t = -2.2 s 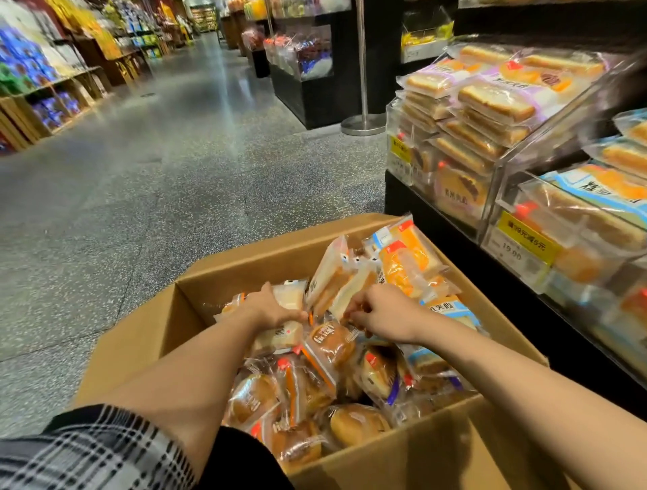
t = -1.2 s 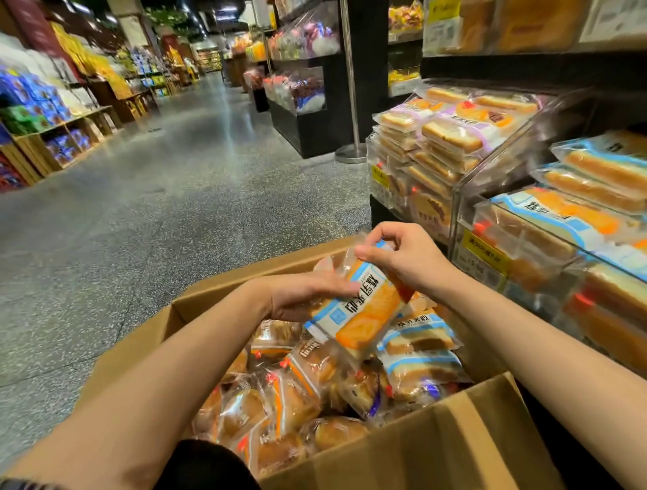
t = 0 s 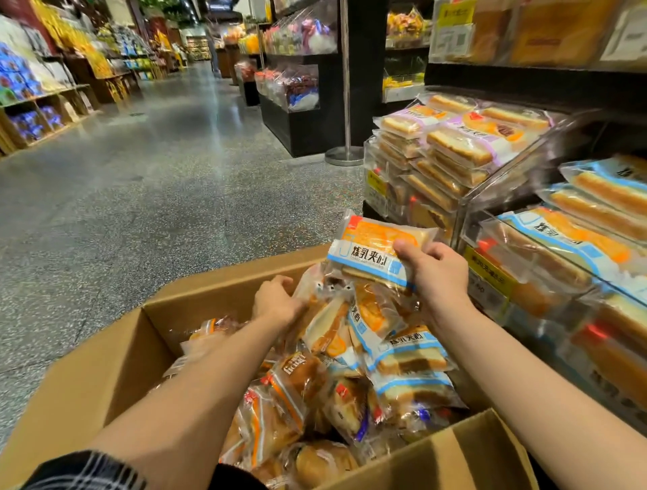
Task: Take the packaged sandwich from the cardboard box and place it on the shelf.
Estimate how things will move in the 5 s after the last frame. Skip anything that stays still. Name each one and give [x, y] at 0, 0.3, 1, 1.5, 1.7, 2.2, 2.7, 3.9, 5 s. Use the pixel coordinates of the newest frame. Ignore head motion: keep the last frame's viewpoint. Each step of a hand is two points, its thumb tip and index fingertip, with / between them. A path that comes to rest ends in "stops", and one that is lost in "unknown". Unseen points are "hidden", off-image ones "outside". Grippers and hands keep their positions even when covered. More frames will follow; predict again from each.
blue-striped packaged sandwich: [376, 251] [389, 255] [457, 209] outside outside [634, 169] [600, 160] [629, 170] [629, 170]
blue-striped packaged sandwich: [306, 288] [303, 284] [351, 223] [445, 204] [476, 204] [480, 207] [473, 219] outside outside
left hand: [308, 300]/[291, 284] [296, 279]/[297, 284] [358, 209]/[352, 217] [464, 180]/[448, 188] [503, 183]/[469, 197] [507, 187]/[474, 200] [497, 197]/[467, 204] [607, 251]/[603, 241] [420, 325]/[428, 332]
right hand: [394, 239]/[414, 258] [402, 242]/[423, 259] [496, 198]/[480, 208] outside outside outside [611, 190]/[602, 138] outside [465, 267]/[452, 281]

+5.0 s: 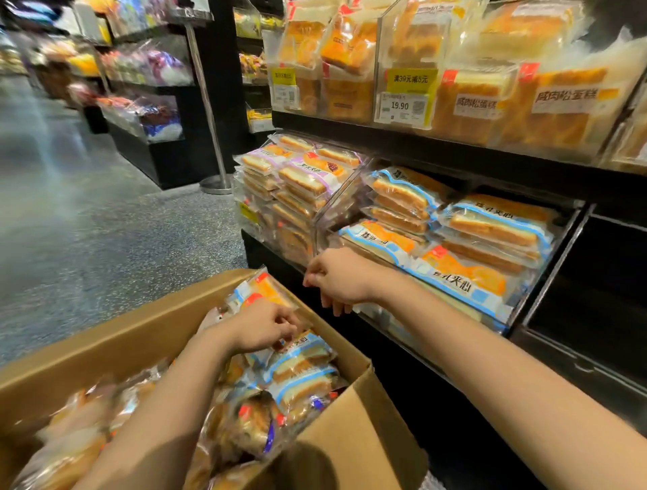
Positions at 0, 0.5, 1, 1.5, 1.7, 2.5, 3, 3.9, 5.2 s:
blue-striped packaged sandwich: [258, 306] [256, 325] [262, 316] [257, 293] [239, 294] [127, 317] [197, 285] [311, 192] [395, 221]
blue-striped packaged sandwich: hidden hidden hidden hidden hidden [233, 334] [231, 324] [345, 203] [477, 197]
left hand: [294, 330]/[301, 334] [250, 370]/[248, 373] [243, 328]/[225, 336] [227, 273]/[229, 288] [221, 290]/[227, 294] [117, 317]/[59, 305] [245, 312]/[231, 307] [275, 184]/[342, 196] [371, 208]/[377, 200]
right hand: [314, 276]/[309, 288] [281, 326]/[294, 334] [280, 311]/[285, 311] [290, 279]/[284, 287] [274, 279]/[270, 290] [221, 324]/[217, 327] [218, 270]/[235, 277] [304, 244]/[352, 189] [505, 217]/[495, 203]

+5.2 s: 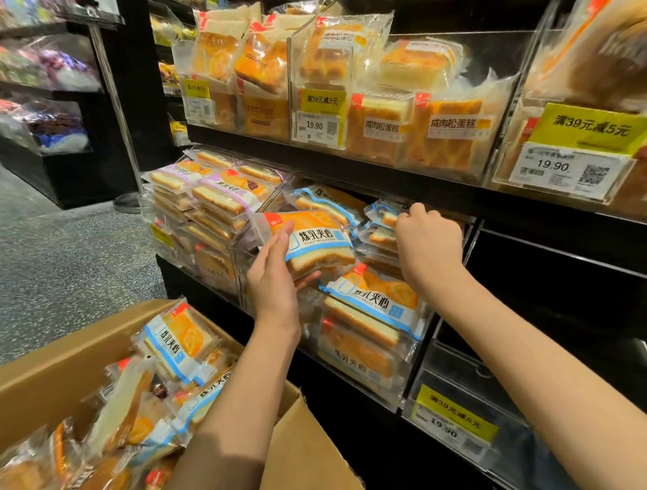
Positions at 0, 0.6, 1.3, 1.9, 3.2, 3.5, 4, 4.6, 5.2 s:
blue-striped packaged sandwich: [308, 242] [271, 227] [306, 201] [304, 196] [323, 196] stops
blue-striped packaged sandwich: [389, 214] [415, 226] stops
blue-striped packaged sandwich: [177, 341] [177, 341] [177, 341] [177, 341] [177, 341] [177, 341] [162, 348] [44, 347] outside
blue-striped packaged sandwich: [123, 404] [123, 404] [123, 404] [123, 404] [123, 404] [123, 404] [123, 404] [123, 404] [109, 383]
left hand: [286, 229]/[293, 221] [248, 227]/[203, 222] [278, 300]/[285, 247] [282, 306]/[288, 248] [127, 421]/[128, 409] [103, 384]/[109, 395] [105, 384]/[108, 386] [40, 351]/[24, 358] outside
right hand: [415, 233]/[407, 220] [306, 235]/[286, 216] [320, 214]/[313, 192] [300, 227]/[286, 180] [203, 344]/[214, 332] [208, 316]/[209, 321] [184, 343]/[197, 341] [141, 332]/[130, 330] [153, 317]/[136, 341]

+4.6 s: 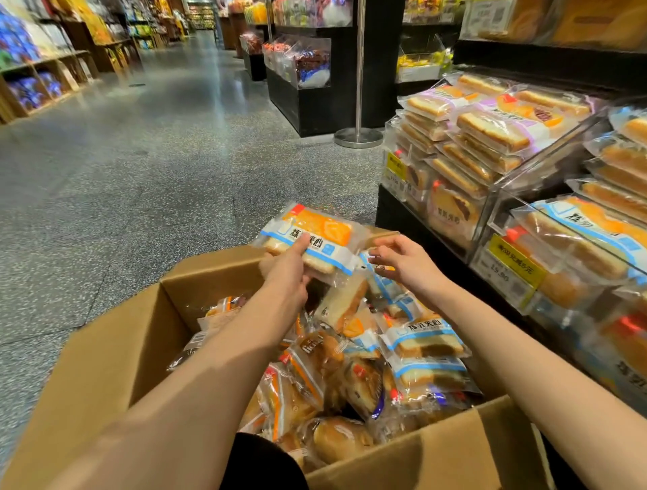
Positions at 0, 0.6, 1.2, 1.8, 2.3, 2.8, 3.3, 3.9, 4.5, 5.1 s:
blue-striped packaged sandwich: [311, 237] [281, 238] [368, 210] [459, 180] [543, 205] [533, 213] [540, 212] [563, 155] [569, 203] [593, 215]
blue-striped packaged sandwich: [342, 298] [351, 284] [409, 239] [561, 180] outside outside outside stops
left hand: [312, 239]/[299, 240] [276, 249]/[283, 224] [408, 247]/[390, 253] [542, 208]/[534, 211] [573, 171]/[550, 169] [549, 207]/[539, 184] [538, 197]/[509, 157] [542, 218]/[484, 164] [469, 253]/[461, 223] [343, 279]/[356, 284]
right hand: [378, 251]/[369, 246] [388, 241]/[374, 257] [461, 164]/[434, 191] [559, 170]/[568, 180] outside outside outside [590, 216]/[589, 109] [518, 205]/[544, 175] [418, 277]/[407, 278]

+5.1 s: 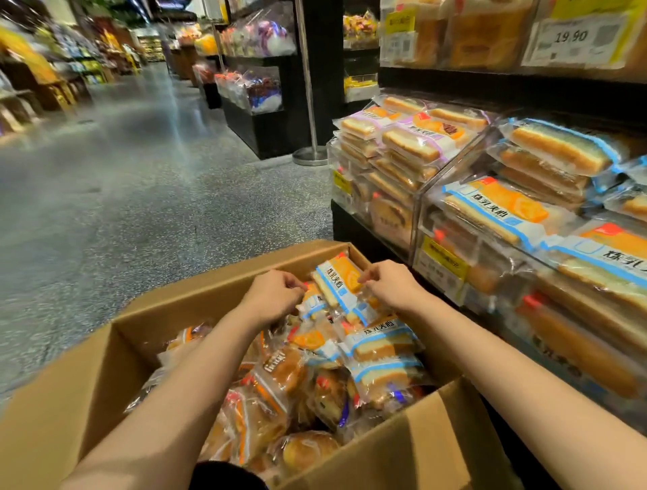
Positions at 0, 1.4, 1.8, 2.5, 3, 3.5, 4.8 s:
blue-striped packaged sandwich: [342, 283] [257, 275] [231, 271] [303, 235] [362, 219] [371, 222] [585, 215]
blue-striped packaged sandwich: [311, 301] [317, 301] [302, 312] [350, 239] [412, 191] [475, 183] [536, 181]
left hand: [295, 294]/[307, 297] [260, 271]/[251, 272] [229, 275]/[169, 268] [329, 232]/[329, 240] [351, 200]/[375, 197] [359, 216]/[366, 210] [500, 202]/[500, 179]
right hand: [366, 283]/[357, 285] [303, 322]/[325, 314] [310, 304]/[327, 304] [380, 234]/[378, 200] [414, 229]/[401, 156] [453, 204]/[453, 152] [599, 257]/[571, 159]

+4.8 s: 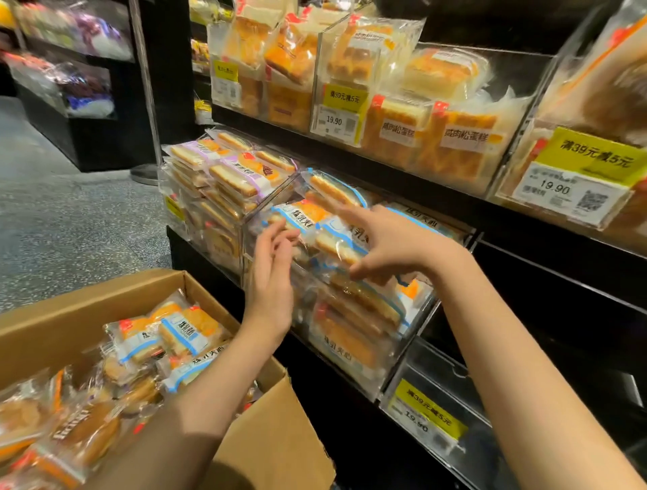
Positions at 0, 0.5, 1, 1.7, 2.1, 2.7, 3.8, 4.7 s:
blue-striped packaged sandwich: [349, 242] [370, 259] [392, 263] [392, 263] [392, 263] [392, 263] [392, 263] hidden
blue-striped packaged sandwich: [296, 218] [296, 218] [308, 220] [284, 231] stops
blue-striped packaged sandwich: [189, 329] [189, 329] [189, 329] [189, 329] [174, 337] [126, 332] [127, 271] [268, 274]
blue-striped packaged sandwich: [197, 369] [197, 369] [197, 369] [197, 369] [197, 369] [197, 369] [205, 355] [326, 299]
left hand: [283, 235]/[286, 217] [313, 269]/[321, 242] [282, 221]/[293, 204] [139, 339]/[139, 345] [158, 338]/[159, 343] [133, 314]/[127, 321] [121, 261]/[108, 264] [302, 263]/[297, 281]
right hand: [347, 272]/[333, 204] [349, 288]/[348, 231] [312, 243]/[308, 218] [213, 325]/[222, 328] [204, 340]/[212, 334] [174, 317]/[174, 321] [187, 368]/[190, 327] [301, 333]/[303, 265]

